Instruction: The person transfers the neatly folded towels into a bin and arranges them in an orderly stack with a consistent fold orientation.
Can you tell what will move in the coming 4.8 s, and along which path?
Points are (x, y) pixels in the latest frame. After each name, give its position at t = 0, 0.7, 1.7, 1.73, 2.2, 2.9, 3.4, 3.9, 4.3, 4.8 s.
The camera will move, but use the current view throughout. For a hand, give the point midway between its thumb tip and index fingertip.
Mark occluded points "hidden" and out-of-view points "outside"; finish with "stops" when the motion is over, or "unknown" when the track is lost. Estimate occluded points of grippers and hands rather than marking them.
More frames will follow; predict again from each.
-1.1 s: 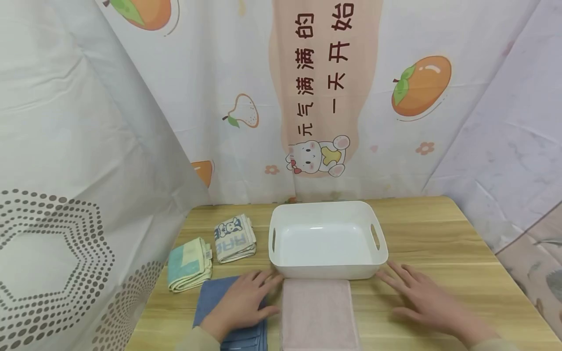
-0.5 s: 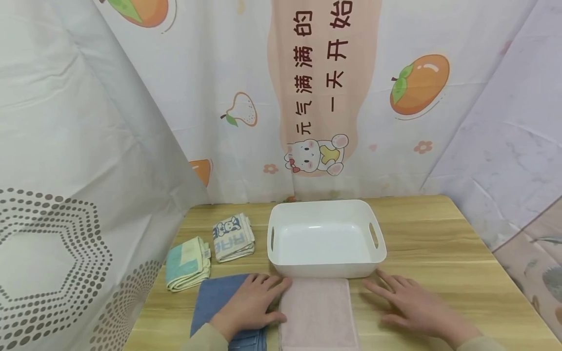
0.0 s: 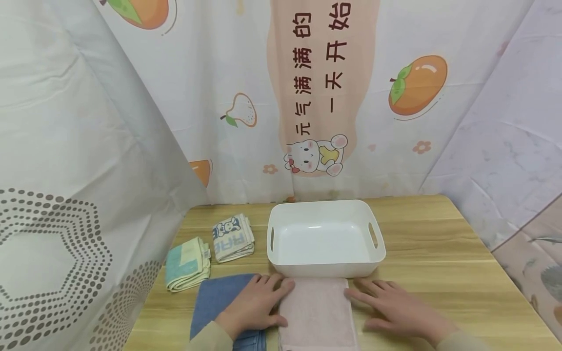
left hand: (291, 307) (294, 313) (292, 319) (292, 318) (292, 314) (294, 302) (293, 298) (291, 304) stops
right hand: (355, 312) (344, 303) (340, 300) (341, 301) (341, 305) (341, 305) (341, 302) (342, 295) (345, 296) (349, 304)

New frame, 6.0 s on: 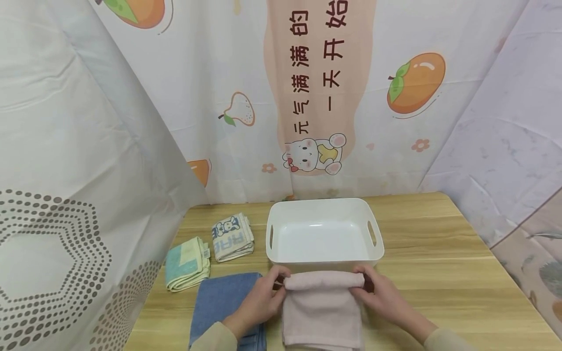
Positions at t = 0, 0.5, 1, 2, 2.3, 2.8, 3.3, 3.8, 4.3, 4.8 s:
pink folded towel: (322, 310) (323, 302) (323, 291) (322, 257) (322, 245) (322, 228) (321, 214) (321, 213) (321, 222) (321, 227)
left hand: (287, 285) (290, 276) (288, 264) (286, 225) (285, 215) (284, 198) (284, 189) (287, 191) (288, 198) (290, 206)
right hand: (350, 286) (351, 277) (352, 266) (351, 230) (350, 218) (349, 200) (348, 187) (347, 190) (344, 198) (344, 204)

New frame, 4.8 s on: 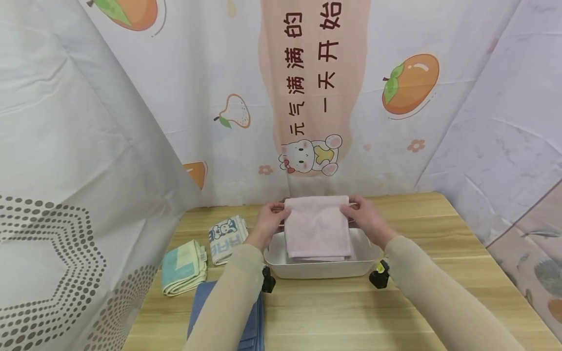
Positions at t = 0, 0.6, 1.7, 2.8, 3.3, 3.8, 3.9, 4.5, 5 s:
pink folded towel: (318, 228) (319, 235) (318, 237) stops
left hand: (286, 208) (289, 217) (289, 224) (291, 231) (289, 231) (280, 230) (276, 231) (253, 239) (238, 249)
right hand: (340, 205) (341, 215) (341, 224) (343, 233) (343, 230) (340, 231) (340, 232) (352, 228) (365, 223)

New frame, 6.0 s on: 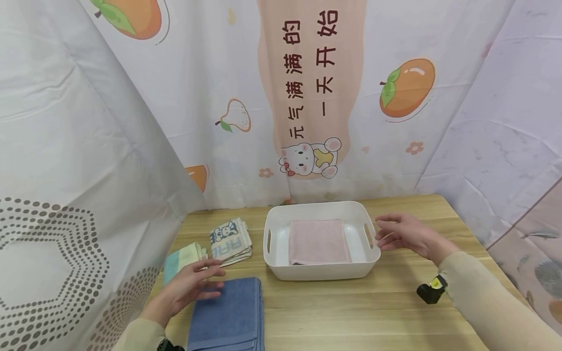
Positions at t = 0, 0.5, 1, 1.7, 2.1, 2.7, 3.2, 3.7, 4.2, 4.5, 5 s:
left hand: (216, 267) (208, 270) (201, 275) (194, 281) (193, 283) (195, 293) (198, 296) (200, 297) (202, 299) stops
right hand: (378, 223) (378, 229) (374, 233) (373, 237) stops

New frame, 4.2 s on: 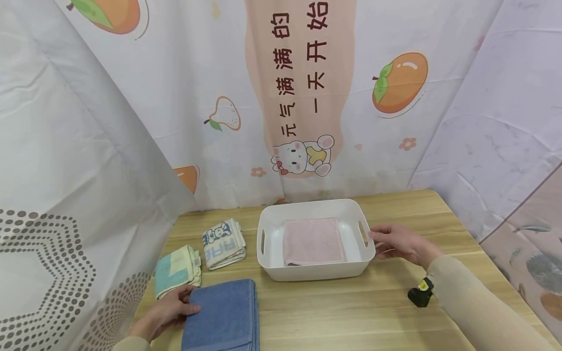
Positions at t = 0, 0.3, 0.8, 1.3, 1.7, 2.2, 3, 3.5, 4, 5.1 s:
blue folded towel: (221, 317) (221, 317) (221, 317) (222, 317) (222, 316) (224, 313) (231, 307) (241, 300) (248, 289) (262, 271)
left hand: (195, 303) (196, 305) (194, 306) (196, 302) (198, 299) (203, 289) (210, 278) (217, 274) (222, 266) (230, 251)

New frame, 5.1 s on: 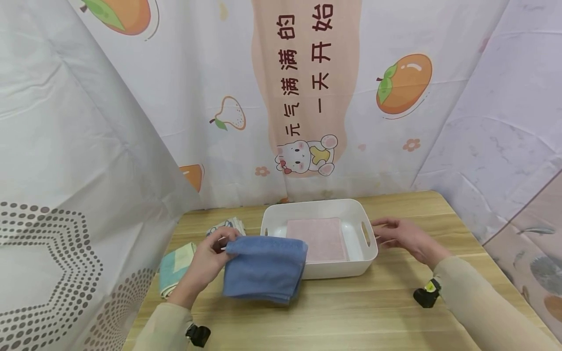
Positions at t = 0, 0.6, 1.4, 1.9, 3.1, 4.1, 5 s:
blue folded towel: (265, 268) (273, 261) (282, 255) (288, 251) (295, 246) (300, 243) (303, 238)
left hand: (233, 248) (239, 241) (246, 237) (252, 235) (256, 232) (262, 226) (268, 232)
right hand: (372, 230) (368, 218) (341, 224) (330, 229) (322, 235) (327, 235) (328, 230)

